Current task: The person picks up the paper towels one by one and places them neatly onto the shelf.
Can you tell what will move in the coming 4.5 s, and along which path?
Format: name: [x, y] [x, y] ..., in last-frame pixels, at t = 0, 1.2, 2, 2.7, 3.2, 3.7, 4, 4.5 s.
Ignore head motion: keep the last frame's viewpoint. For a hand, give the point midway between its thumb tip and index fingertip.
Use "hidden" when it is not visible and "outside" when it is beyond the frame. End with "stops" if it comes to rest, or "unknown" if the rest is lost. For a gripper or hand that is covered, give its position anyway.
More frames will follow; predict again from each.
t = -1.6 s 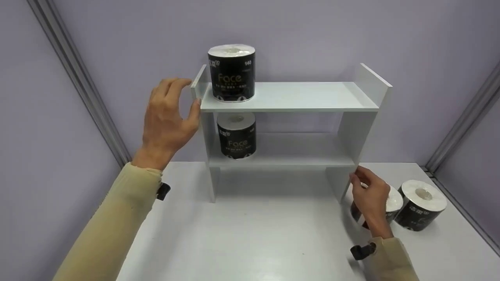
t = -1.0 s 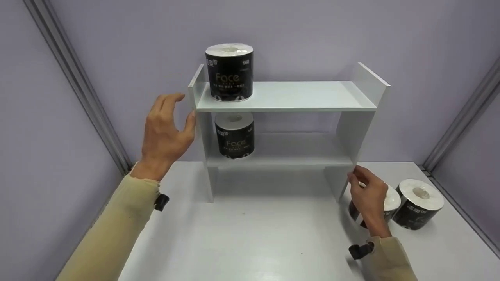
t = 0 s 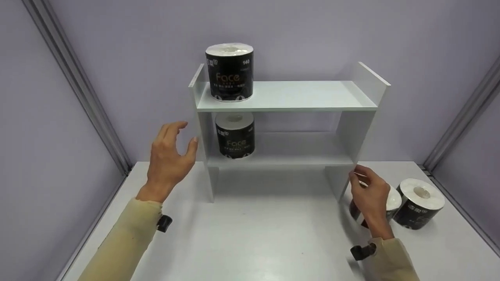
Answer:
left hand: [194, 130] [197, 149] [208, 164] [210, 173] [212, 178] stops
right hand: [351, 168] [356, 170] [361, 177] [364, 179] [369, 183] [374, 186] [377, 188] [379, 192]

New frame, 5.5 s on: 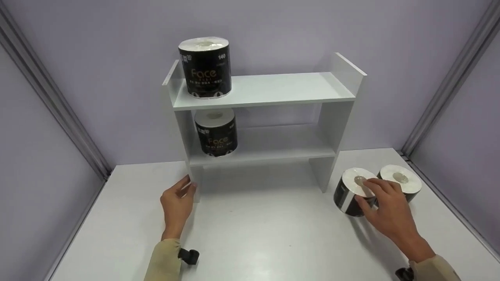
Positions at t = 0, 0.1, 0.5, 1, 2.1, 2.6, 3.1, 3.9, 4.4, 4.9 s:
right hand: [360, 189] [359, 190] [358, 191] [355, 189] [351, 189] stops

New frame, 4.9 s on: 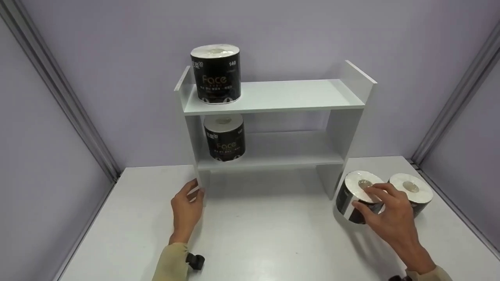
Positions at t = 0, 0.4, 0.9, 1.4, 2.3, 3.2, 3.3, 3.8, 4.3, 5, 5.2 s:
paper roll in black wrapper: [360, 197] [358, 197] [355, 195] [355, 195] [354, 191] [354, 190] [354, 190] [352, 188] [349, 185] [344, 183] [344, 182]
right hand: [359, 196] [356, 195] [354, 194] [353, 192] [354, 189] [354, 189] [354, 188] [352, 187] [348, 183] [342, 180] [341, 179]

